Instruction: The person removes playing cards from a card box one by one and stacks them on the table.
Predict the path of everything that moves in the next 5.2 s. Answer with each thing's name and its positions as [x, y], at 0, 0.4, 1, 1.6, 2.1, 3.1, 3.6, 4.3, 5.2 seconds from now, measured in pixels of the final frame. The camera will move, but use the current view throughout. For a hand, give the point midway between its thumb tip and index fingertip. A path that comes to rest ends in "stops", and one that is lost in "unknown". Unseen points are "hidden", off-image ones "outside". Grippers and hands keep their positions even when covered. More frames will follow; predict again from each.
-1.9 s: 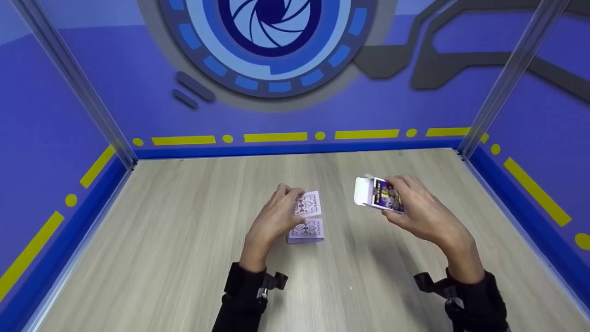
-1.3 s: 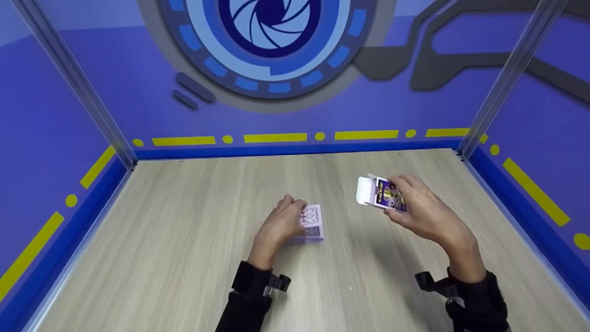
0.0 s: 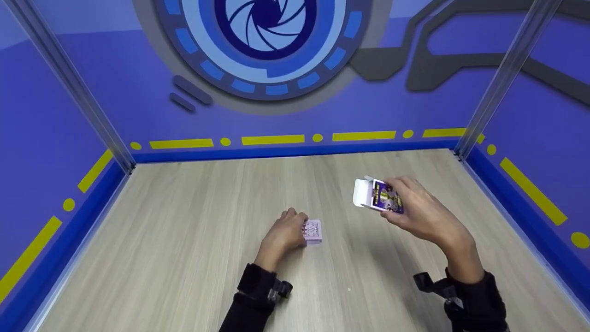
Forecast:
purple card box: [383, 196] [383, 197] [384, 192] [369, 201] [362, 208] [357, 212] [361, 208] [362, 209] [387, 194]
patterned playing card: [312, 230] [312, 230] [292, 231] stops
patterned playing card: hidden hidden hidden hidden hidden hidden [337, 208] [337, 209] [302, 199]
left hand: [308, 235] [308, 235] [316, 205] [347, 204] [343, 205] [341, 209] [337, 202] [342, 213] [301, 204]
right hand: [385, 202] [385, 202] [388, 198] [371, 206] [363, 213] [358, 216] [362, 213] [363, 213] [391, 199]

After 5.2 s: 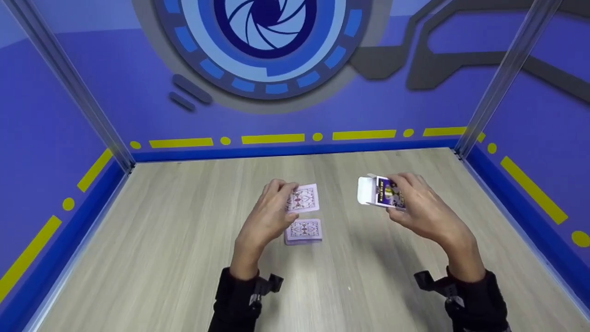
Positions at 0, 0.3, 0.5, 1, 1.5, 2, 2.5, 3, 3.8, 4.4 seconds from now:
purple card box: [387, 193] [390, 193] [390, 191] [392, 192] [390, 192] [389, 193] [389, 193] [388, 193] [374, 201] [358, 210]
patterned playing card: [302, 198] [303, 204] [306, 208] [309, 221] [310, 227] [312, 228] [311, 228] [311, 229] [296, 229] [296, 229]
left hand: [301, 203] [301, 208] [304, 213] [303, 226] [304, 233] [304, 236] [302, 237] [304, 236] [345, 205] [343, 207]
right hand: [391, 198] [392, 198] [393, 198] [393, 198] [391, 199] [391, 200] [391, 200] [391, 200] [375, 206] [359, 215]

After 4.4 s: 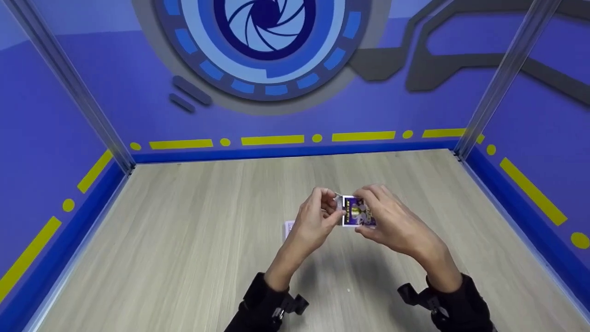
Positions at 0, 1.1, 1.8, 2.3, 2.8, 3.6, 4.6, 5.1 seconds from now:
purple card box: [357, 211] [357, 210] [360, 210] [362, 210] [378, 197] [396, 189] stops
patterned playing card: hidden [335, 209] [330, 209] [329, 211] [308, 199] [306, 218] [310, 228] [310, 229]
left hand: [342, 208] [334, 204] [335, 211] [336, 214] [308, 202] [301, 222] [305, 233] [305, 235]
right hand: [358, 216] [357, 216] [359, 215] [361, 215] [380, 203] [398, 194] [398, 196] [396, 199]

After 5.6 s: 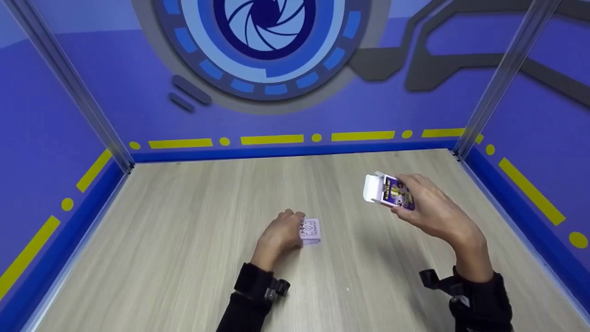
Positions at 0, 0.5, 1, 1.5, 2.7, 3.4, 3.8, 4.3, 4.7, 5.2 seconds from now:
purple card box: [394, 192] [391, 192] [375, 203] [365, 209] [361, 210] [365, 208] [362, 210] [372, 203] [386, 195] [396, 192]
patterned playing card: [309, 229] [293, 229] stops
patterned playing card: hidden hidden hidden hidden [336, 209] [332, 208] [332, 212] [321, 201] [304, 200] [305, 210]
left hand: [305, 233] [319, 202] [351, 208] [347, 208] [340, 203] [339, 210] [340, 216] [323, 205] [304, 204] [304, 212]
right hand: [395, 197] [392, 198] [376, 209] [367, 215] [363, 215] [366, 213] [363, 215] [374, 206] [390, 200] [398, 198]

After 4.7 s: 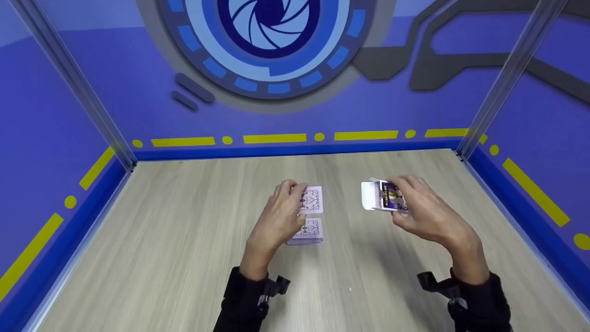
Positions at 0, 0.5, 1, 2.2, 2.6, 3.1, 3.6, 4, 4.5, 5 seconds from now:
purple card box: [390, 196] [400, 192] [400, 193] [394, 196] [394, 196] [384, 197] [370, 206] [362, 210] [361, 210] [368, 206]
patterned playing card: [311, 200] [311, 210] [314, 220] [316, 229] [316, 230] [305, 232] stops
left hand: [307, 203] [307, 212] [308, 225] [307, 234] [311, 231] [336, 203] [352, 212] [348, 212] [345, 212] [337, 200]
right hand: [393, 200] [402, 198] [401, 198] [394, 201] [395, 200] [386, 203] [370, 211] [364, 214] [363, 214] [367, 211]

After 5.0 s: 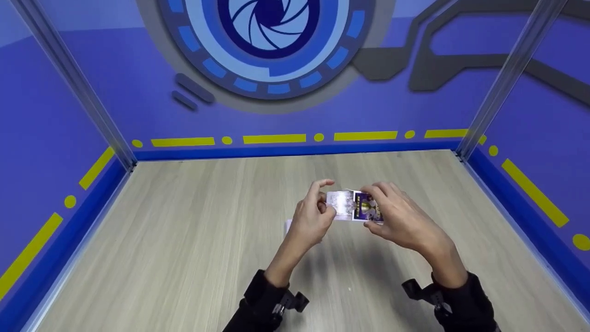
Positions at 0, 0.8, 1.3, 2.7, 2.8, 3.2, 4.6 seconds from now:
purple card box: [367, 206] [367, 209] [378, 200] [393, 192] [394, 192] [392, 191] [384, 190]
patterned playing card: [340, 205] [342, 210] [322, 201] [310, 223] [311, 224] [312, 227] [315, 231]
left hand: [336, 200] [344, 212] [319, 205] [305, 228] [305, 229] [305, 233] [326, 198]
right hand: [366, 211] [366, 213] [381, 204] [396, 197] [396, 197] [395, 198] [388, 196]

